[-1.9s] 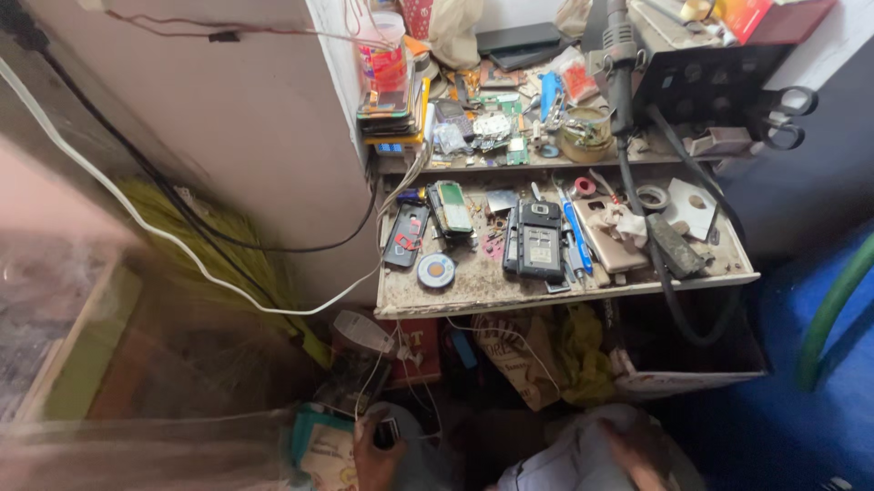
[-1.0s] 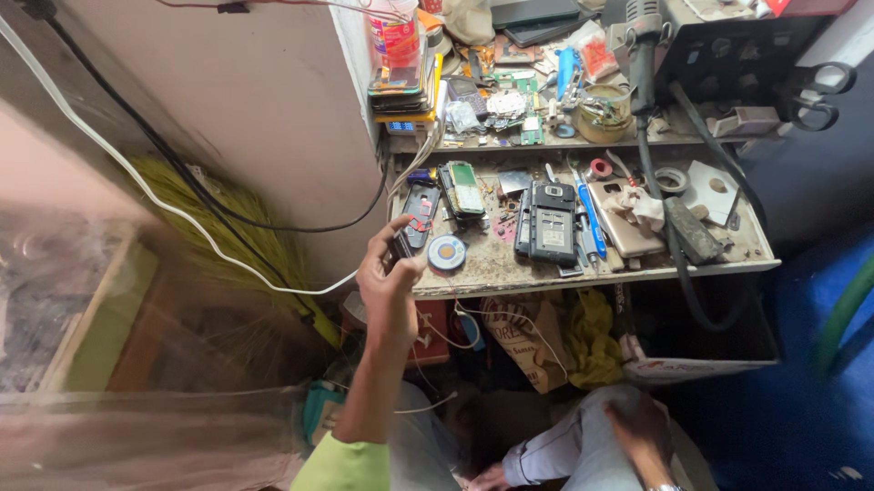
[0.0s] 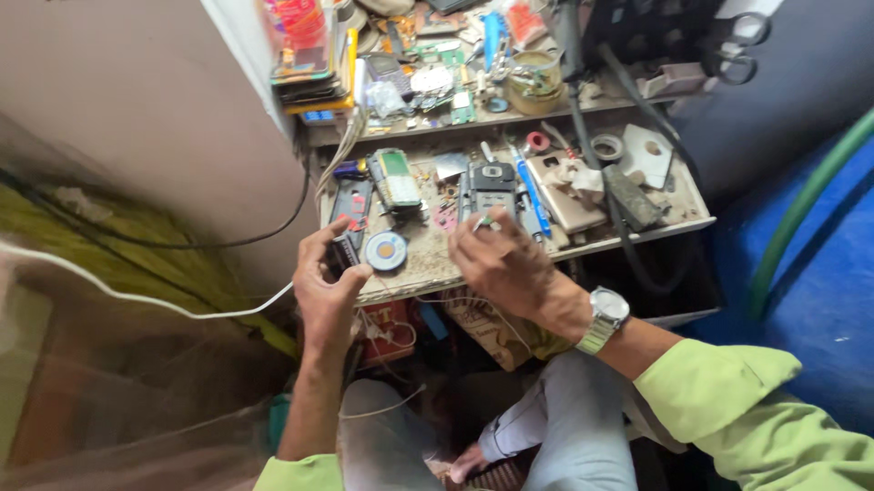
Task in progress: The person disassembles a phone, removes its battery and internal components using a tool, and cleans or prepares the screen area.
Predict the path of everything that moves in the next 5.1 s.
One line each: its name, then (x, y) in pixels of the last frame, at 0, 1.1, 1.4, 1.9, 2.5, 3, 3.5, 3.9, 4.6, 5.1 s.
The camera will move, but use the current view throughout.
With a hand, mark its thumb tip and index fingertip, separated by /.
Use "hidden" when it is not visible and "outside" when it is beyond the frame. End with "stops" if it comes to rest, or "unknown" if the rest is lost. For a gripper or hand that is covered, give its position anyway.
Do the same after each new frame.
black Samsung smartphone: (493, 199) (500, 193) (506, 195) (507, 218) (505, 221) (512, 209) (515, 211) (527, 184) (539, 194) (566, 177)
right hand: (458, 243)/(456, 233) (510, 221)/(525, 211) (516, 222)/(532, 214) (514, 258)/(511, 259) (509, 269)/(507, 271) (520, 249)/(512, 249) (523, 255)/(516, 253) (531, 213)/(552, 208) (548, 209)/(576, 214) (566, 201)/(597, 205)

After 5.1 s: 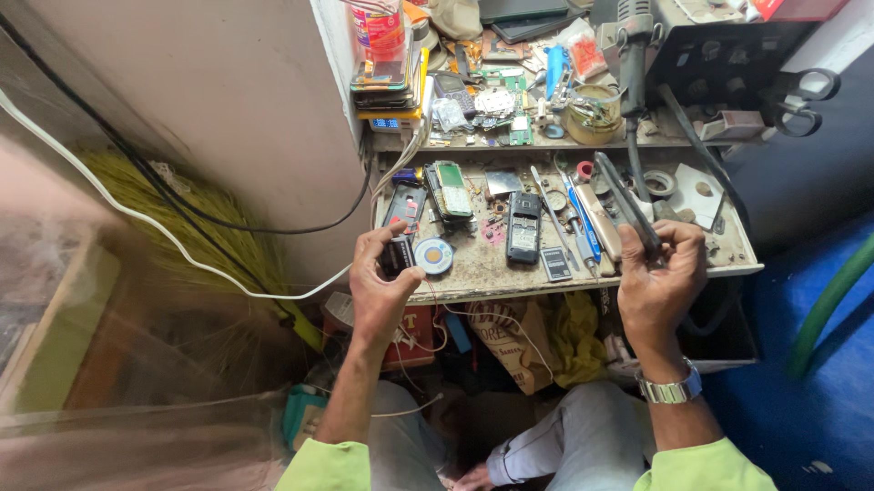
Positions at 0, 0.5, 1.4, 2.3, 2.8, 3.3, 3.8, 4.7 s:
black Samsung smartphone: (627, 206) (581, 209) (547, 220) stops
black keypad phone: (523, 228) (523, 228) (517, 245) (515, 238) stops
right hand: (620, 229)/(650, 238) (576, 230)/(600, 235) (526, 265)/(553, 243) (531, 357)/(544, 342) (579, 427)/(615, 395) (572, 422)/(614, 390) stops

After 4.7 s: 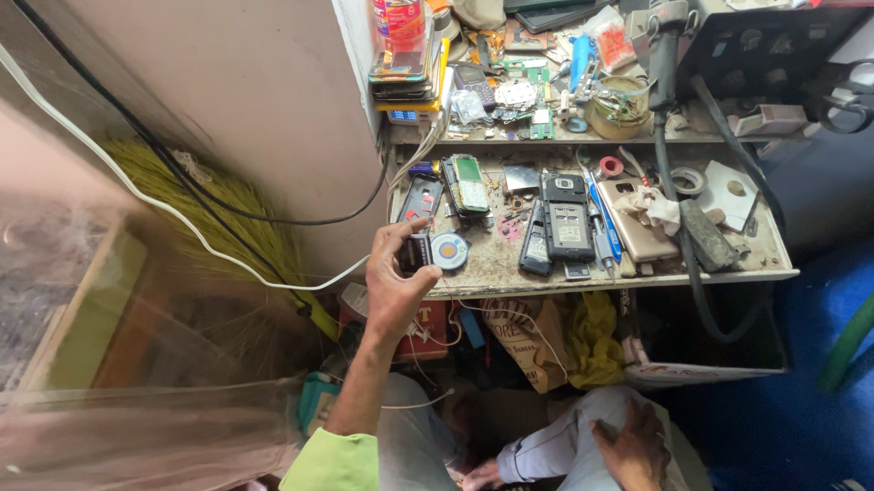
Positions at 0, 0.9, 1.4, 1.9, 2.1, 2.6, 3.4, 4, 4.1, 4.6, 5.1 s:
Samsung phone battery: (415, 251) (415, 251) (416, 250) (416, 250) (417, 250) (417, 250) (449, 358) (572, 380) (614, 380) (679, 387) (674, 383)
left hand: (436, 272)/(426, 221) (435, 273)/(426, 220) (436, 272)/(428, 220) (436, 272)/(430, 220) (436, 272)/(429, 219) (437, 270)/(429, 223) (479, 396)/(451, 319) (565, 387)/(566, 371) (573, 376)/(570, 359) (565, 219)/(532, 223) (550, 206)/(534, 197)
right hand: (592, 425)/(636, 396) (593, 427)/(635, 397) (592, 426)/(635, 398) (591, 426)/(635, 399) (590, 425)/(633, 398) (590, 425)/(634, 396) (591, 421)/(633, 395) (575, 399)/(572, 372) (630, 394)/(617, 377) (678, 401)/(677, 384) (675, 395)/(681, 375)

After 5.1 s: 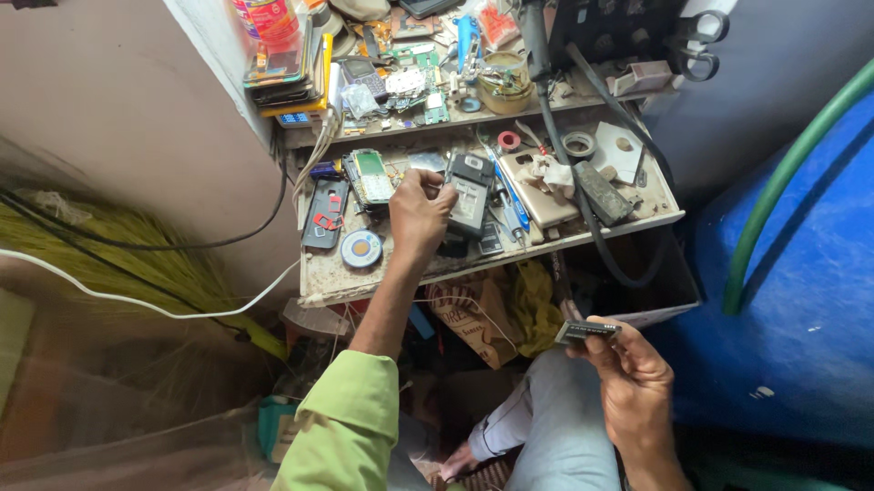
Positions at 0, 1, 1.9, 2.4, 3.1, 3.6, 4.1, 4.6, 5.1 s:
Samsung phone battery: (587, 331) (570, 344) (453, 383) (450, 384) (458, 387) (474, 390) hidden hidden hidden
black Samsung smartphone: (467, 194) (423, 307) (439, 367) (439, 367) (450, 369) (466, 377) (435, 347) (439, 344) (441, 341)
left hand: (452, 185)/(437, 180) (400, 315)/(407, 276) (397, 344)/(438, 303) (425, 379)/(439, 311) (430, 377)/(452, 325) (443, 409)/(467, 326) (464, 386)/(398, 300) (467, 384)/(390, 298) (460, 386)/(394, 294)
right hand: (590, 342)/(592, 322) (578, 348)/(571, 326) (472, 405)/(447, 393) (466, 417)/(441, 396) (470, 418)/(501, 364) (496, 405)/(481, 405) (486, 355)/(469, 351) (482, 346)/(471, 345) (485, 344)/(472, 349)

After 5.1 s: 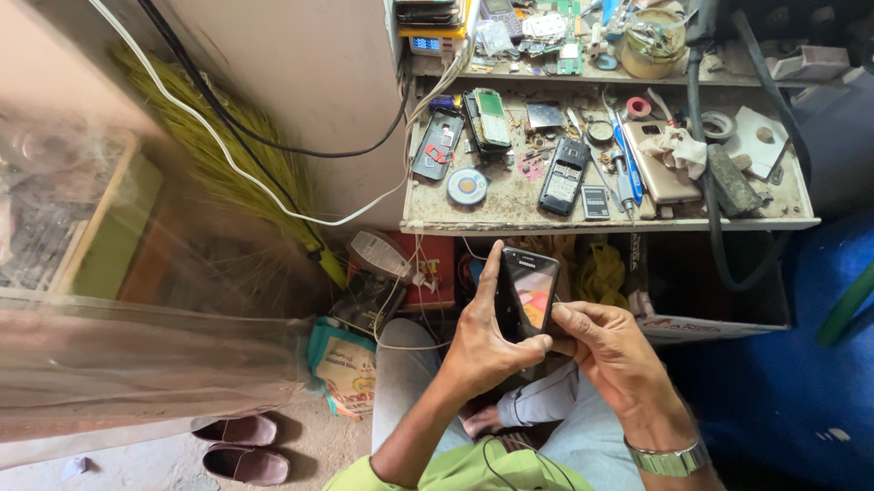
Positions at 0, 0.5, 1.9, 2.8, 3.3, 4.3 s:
left hand: (543, 343)/(489, 238) (545, 344)/(491, 238) (549, 341)/(487, 238) (553, 340)/(490, 236) (554, 340)/(492, 235) (506, 307)/(507, 275)
right hand: (567, 312)/(549, 313) (566, 310)/(551, 313) (568, 309)/(550, 311) (572, 308)/(554, 309) (573, 309)/(556, 310) (558, 324)/(549, 295)

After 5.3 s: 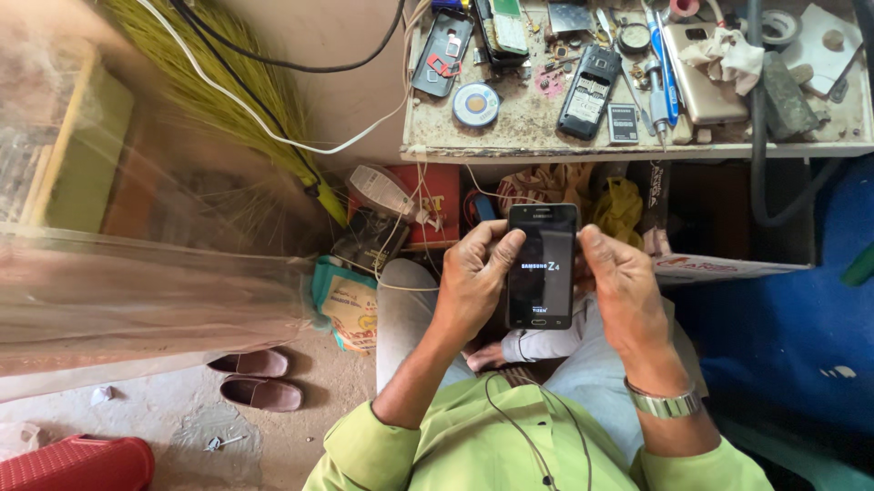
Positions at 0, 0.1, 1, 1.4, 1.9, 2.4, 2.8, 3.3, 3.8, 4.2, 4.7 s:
black Samsung smartphone: (541, 267) (538, 263) (539, 257) (531, 261) (531, 261) (538, 259) (559, 249) (590, 220) (631, 251) (632, 313) (633, 236)
left hand: (519, 236)/(524, 230) (516, 233)/(522, 229) (526, 255)/(519, 208) (513, 254)/(518, 232) (514, 261)/(518, 233) (486, 224)/(517, 237) (472, 313)/(466, 302) (466, 360)/(469, 344) (495, 396)/(499, 381) (449, 336)/(435, 319) (483, 363)/(465, 336)
right hand: (590, 236)/(563, 250) (569, 260)/(554, 253) (559, 283)/(552, 252) (548, 287)/(546, 254) (552, 286)/(544, 257) (566, 274)/(548, 253) (585, 267)/(567, 249) (612, 236)/(596, 224) (659, 274)/(643, 249) (662, 342)/(649, 305) (669, 258)/(649, 229)

